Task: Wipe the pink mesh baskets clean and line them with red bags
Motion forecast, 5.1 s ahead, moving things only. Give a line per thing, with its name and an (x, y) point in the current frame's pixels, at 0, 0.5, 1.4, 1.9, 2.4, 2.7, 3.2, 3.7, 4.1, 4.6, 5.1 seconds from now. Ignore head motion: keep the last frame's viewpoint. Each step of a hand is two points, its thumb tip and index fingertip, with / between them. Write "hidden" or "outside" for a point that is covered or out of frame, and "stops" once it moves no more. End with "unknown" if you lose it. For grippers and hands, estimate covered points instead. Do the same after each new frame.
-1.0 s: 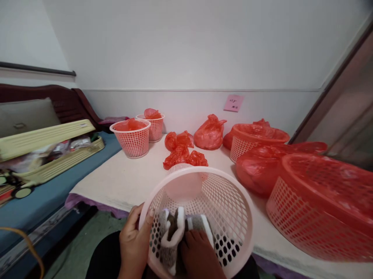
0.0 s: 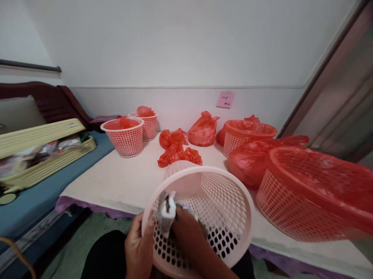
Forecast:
pink mesh basket: (196, 217) (203, 220) (203, 222) (215, 226) (212, 225) (211, 223) (211, 224) (212, 216) (210, 222) (218, 228) (215, 226)
grey and white striped cloth: (172, 215) (172, 215) (167, 234) (175, 226) (181, 219) (184, 216) (185, 243) (179, 226) (174, 226) (180, 218) (186, 210)
left hand: (154, 218)/(155, 214) (160, 215)/(159, 214) (157, 214)/(156, 210) (174, 232)/(173, 221) (165, 222)/(169, 213) (167, 210)/(171, 204) (171, 191)/(172, 190) (169, 198)/(164, 191) (158, 212)/(158, 210) (175, 224)/(174, 220) (171, 220)/(172, 216)
right hand: (174, 224)/(168, 215) (177, 231)/(168, 219) (160, 259)/(157, 228) unknown

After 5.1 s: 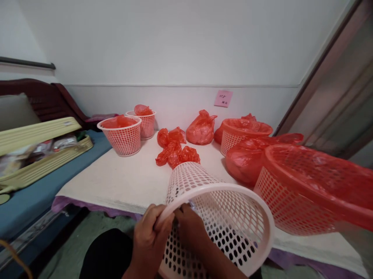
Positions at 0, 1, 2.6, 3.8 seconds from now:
pink mesh basket: (212, 222) (199, 210) (200, 213) (198, 214)
grey and white striped cloth: (184, 208) (166, 223) hidden (174, 210)
left hand: (169, 217)/(170, 213) (156, 211)/(156, 202) (171, 190)/(173, 186) (160, 221)/(163, 211)
right hand: (179, 217)/(174, 212) (166, 256)/(156, 229) unknown

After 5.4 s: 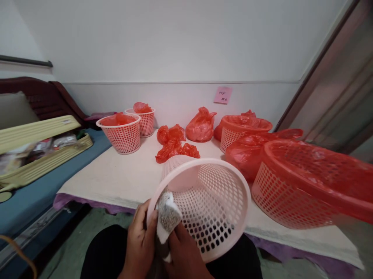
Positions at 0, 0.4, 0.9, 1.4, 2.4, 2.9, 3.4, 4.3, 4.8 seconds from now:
pink mesh basket: (199, 207) (200, 214) (205, 217) (201, 206) (204, 218) (205, 218) (200, 210) (193, 213) (197, 213)
grey and white striped cloth: (167, 219) (181, 207) (181, 221) (182, 238) (185, 205) (184, 205) (183, 246) (172, 219) (171, 216)
left hand: (155, 211)/(156, 200) (156, 213)/(161, 204) (165, 223)/(170, 209) (161, 193)/(165, 185) (159, 210)/(164, 199) (163, 217)/(168, 202) (158, 194)/(162, 185) (152, 210)/(157, 198) (170, 221)/(175, 204)
right hand: (162, 251)/(157, 219) (189, 224)/(181, 218) unknown

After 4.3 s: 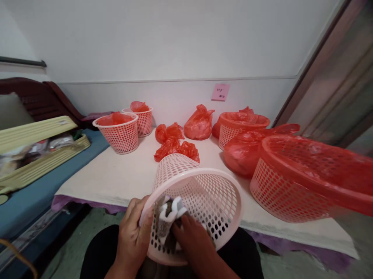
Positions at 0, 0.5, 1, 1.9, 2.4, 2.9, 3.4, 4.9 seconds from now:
pink mesh basket: (190, 209) (194, 209) (190, 210) (193, 190) (196, 208) (202, 207) (196, 208) (201, 209)
grey and white striped cloth: (171, 216) (170, 213) (169, 210) (168, 203) (189, 197) (190, 210) (190, 224) (180, 211)
left hand: (149, 208)/(154, 196) (167, 218)/(172, 201) (158, 203)/(163, 189) (155, 201)/(155, 189) (155, 211)/(159, 197) (164, 216)/(168, 201) (157, 197)/(161, 186) (169, 199)/(174, 186)
right hand: (179, 231)/(171, 221) (165, 210)/(161, 203) (170, 220)/(167, 216) (165, 239)/(160, 209) (201, 203)/(197, 200) (175, 194)/(172, 187) (197, 250)/(195, 238) (176, 227)/(170, 222)

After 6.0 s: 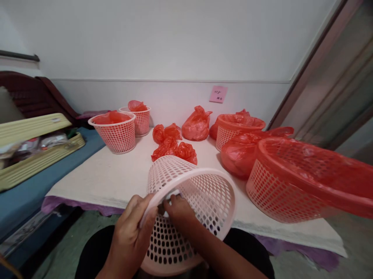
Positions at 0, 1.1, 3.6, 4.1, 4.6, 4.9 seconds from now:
pink mesh basket: (186, 213) (188, 214) (192, 222) (192, 221) (191, 222) (185, 219)
grey and white striped cloth: (168, 202) (197, 208) hidden hidden (180, 186) (165, 198)
left hand: (153, 210)/(159, 193) (158, 197)/(163, 184) (150, 220)/(154, 204) (149, 221)/(152, 204) (146, 219)/(149, 202) (135, 213)/(136, 203)
right hand: (168, 207)/(166, 203) (207, 218)/(204, 219) unknown

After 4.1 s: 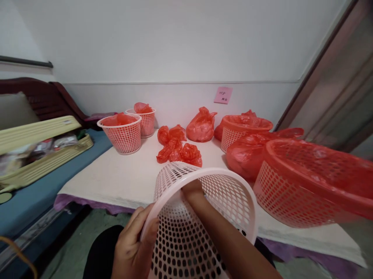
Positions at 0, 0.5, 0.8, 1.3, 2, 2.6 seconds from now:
pink mesh basket: (199, 222) (198, 223) (192, 219) (189, 204) (185, 183) (164, 180)
grey and white striped cloth: hidden (185, 187) (171, 199) (152, 223) (173, 211) (186, 194)
left hand: (157, 220)/(159, 203) (154, 218)/(157, 202) (144, 212)/(144, 202) unknown
right hand: (177, 173)/(175, 170) (180, 186)/(182, 181) (173, 221)/(166, 216) (147, 244)/(141, 231) (181, 236)/(174, 220) (207, 197)/(198, 187)

